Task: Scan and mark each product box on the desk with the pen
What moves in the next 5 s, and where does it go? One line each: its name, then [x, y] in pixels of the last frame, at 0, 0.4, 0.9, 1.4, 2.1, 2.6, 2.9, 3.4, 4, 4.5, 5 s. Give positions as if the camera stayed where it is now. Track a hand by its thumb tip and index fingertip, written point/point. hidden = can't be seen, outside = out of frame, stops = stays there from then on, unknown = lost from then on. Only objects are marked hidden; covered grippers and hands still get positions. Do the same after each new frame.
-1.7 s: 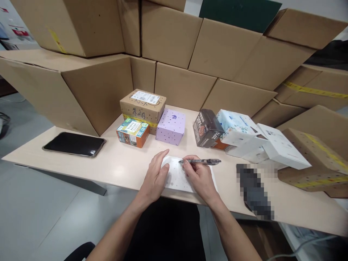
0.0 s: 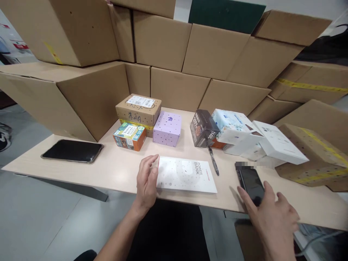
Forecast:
flat white power bank box: [186, 175] [186, 175] [186, 175] [186, 175] [186, 175] [186, 175] [186, 175] [186, 175] [186, 174] [188, 173] [195, 178]
black handheld scanner: [252, 186] [250, 184] [220, 188] [191, 180] [190, 180] [189, 180] [188, 180] [189, 180] [247, 186] [242, 182] [246, 188]
left hand: [154, 168]/[158, 158] [170, 193]/[181, 184] [171, 182]/[180, 175] [172, 183]/[180, 168] [171, 183]/[179, 168] [170, 183]/[179, 168] [169, 183]/[178, 168] [168, 180]/[177, 167] [165, 171]/[164, 155] [169, 169]/[164, 153] [168, 173]/[159, 151]
right hand: [241, 185]/[266, 183] [240, 188]/[260, 184] [213, 200]/[233, 184] [186, 193]/[205, 175] [185, 193]/[203, 175] [184, 193]/[202, 174] [183, 193]/[201, 174] [183, 192]/[203, 174] [236, 194]/[265, 186] [233, 187]/[246, 180] [219, 187]/[220, 176]

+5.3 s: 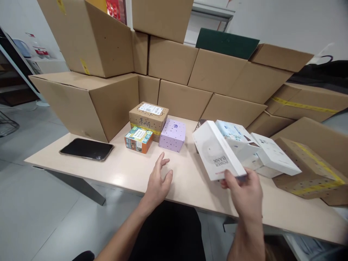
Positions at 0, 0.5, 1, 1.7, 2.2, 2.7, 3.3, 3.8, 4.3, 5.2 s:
flat white power bank box: [217, 151] [196, 137] [200, 134] stops
purple dotted box: [172, 135] [172, 135] [174, 131] [181, 172] [189, 163] [190, 164] [190, 170] [190, 169] [188, 167] [192, 174]
left hand: [170, 171]/[163, 153] [170, 171]/[166, 156] [166, 169]/[162, 156] [154, 164]/[157, 155] [166, 172]/[167, 164] [166, 169]/[169, 155] [164, 169]/[169, 162] [170, 170]/[172, 160] [170, 179]/[172, 159] [185, 188]/[180, 166]
right hand: [225, 170]/[234, 169] [195, 144]/[205, 141] [159, 133]/[170, 131] [212, 178]/[206, 166] [207, 179]/[209, 166] [217, 182]/[205, 167] [224, 183]/[210, 171] [210, 181]/[208, 167] unknown

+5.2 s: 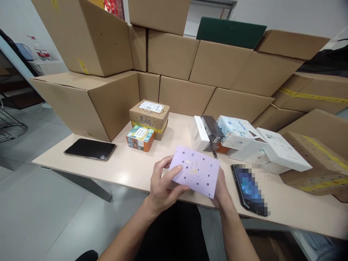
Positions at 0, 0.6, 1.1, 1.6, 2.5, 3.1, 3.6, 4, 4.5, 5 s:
black pen: [215, 156] [220, 160] [241, 167] [244, 140] [233, 141] [237, 171] [228, 172] [223, 172] stops
black handheld scanner: [250, 189] [250, 189] [250, 189] [250, 189] [250, 189] [250, 189] [250, 189] [246, 184] [260, 188] [218, 184]
purple dotted box: [195, 172] [199, 158] [198, 163] [198, 163] [197, 164] [199, 164] [198, 164] [198, 164] [198, 164] [184, 159]
left hand: [187, 186]/[182, 165] [195, 161]/[190, 149] [197, 174]/[180, 142] [195, 180]/[178, 147] [195, 180]/[178, 147] [195, 180]/[177, 147] [195, 178]/[178, 147] [194, 178]/[178, 147] [187, 176]/[172, 151] [193, 194]/[192, 165]
right hand: [204, 161]/[199, 163] [218, 165]/[217, 164] [239, 171]/[237, 158] [222, 139]/[215, 141] [212, 141]/[208, 144] [232, 161]/[229, 163] [216, 168]/[218, 169] [232, 185]/[253, 183] [245, 193]/[271, 186] [199, 189]/[230, 171]

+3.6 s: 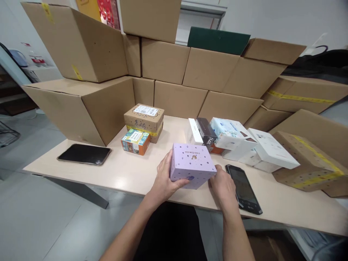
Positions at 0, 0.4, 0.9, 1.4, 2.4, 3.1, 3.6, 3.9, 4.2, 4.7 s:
black handheld scanner: [243, 189] [238, 183] [250, 187] [203, 186] [205, 177] [244, 186] [241, 188] [241, 187] [245, 190] [245, 190]
purple dotted box: [192, 165] [191, 165] [191, 166] [176, 161] [176, 161] [191, 166] [189, 165] [176, 141] [181, 134] [184, 134]
left hand: [189, 180]/[172, 149] [188, 179]/[171, 149] [181, 178]/[166, 153] [185, 194]/[183, 166] [188, 187]/[186, 160] [178, 174]/[169, 152] [180, 181]/[169, 146] [176, 146]/[162, 126] [188, 130]/[179, 124] [153, 141]/[133, 125]
right hand: [210, 169]/[212, 170] [226, 185]/[247, 183] [237, 192]/[262, 184] [191, 189]/[219, 170] [192, 186]/[223, 168] [236, 188]/[260, 185] [240, 187]/[259, 185] [236, 189]/[248, 181] [221, 190]/[227, 180] [212, 193]/[216, 185]

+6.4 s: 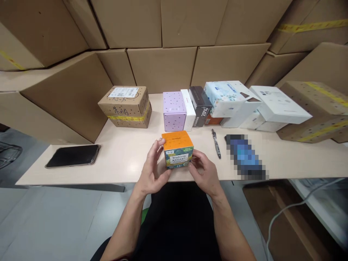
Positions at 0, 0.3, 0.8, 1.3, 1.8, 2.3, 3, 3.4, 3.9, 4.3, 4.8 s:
black pen: [216, 144] [216, 144] [216, 144] [216, 144] [214, 140] [228, 139] [203, 129] [200, 128] [222, 127] [210, 139] [205, 142]
left hand: [171, 169]/[157, 142] [172, 164]/[156, 138] [173, 165]/[163, 139] [171, 165]/[172, 153] [171, 166]/[173, 153] [178, 166]/[179, 153] stops
right hand: [190, 163]/[188, 152] [197, 159]/[191, 153] [194, 158]/[190, 145] [200, 159]/[196, 150] [215, 146]/[215, 149] [219, 134]/[208, 133] [189, 127]/[186, 134] [187, 127]/[185, 135] [206, 127]/[199, 132] [204, 143]/[209, 139] [231, 157]/[252, 148]

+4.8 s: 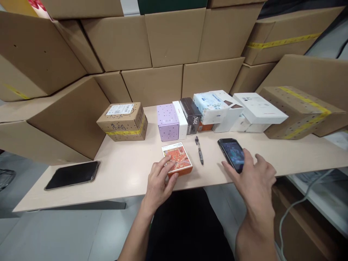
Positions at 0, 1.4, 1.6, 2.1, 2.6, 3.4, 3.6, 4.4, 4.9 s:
black handheld scanner: [234, 155] [183, 162] [181, 163] [180, 165] [180, 164] [180, 164] [180, 164] [225, 161] [231, 156]
small orange and teal box: [177, 159] [170, 166] [169, 168] [168, 168] [169, 168] [168, 166] [168, 166] [177, 161] [177, 161]
left hand: [174, 174]/[176, 161] [174, 175]/[168, 157] [173, 175]/[162, 155] [174, 174]/[160, 151] [173, 174]/[162, 151] [173, 174]/[166, 155] [173, 173]/[165, 155] [174, 174]/[167, 156] [175, 176]/[173, 161]
right hand: [225, 161]/[242, 150] [182, 176]/[195, 157] [178, 176]/[189, 159] [177, 178]/[189, 160] [178, 177]/[189, 159] [178, 177]/[191, 159] [178, 176]/[190, 159] [217, 171]/[238, 155] [227, 160]/[240, 152]

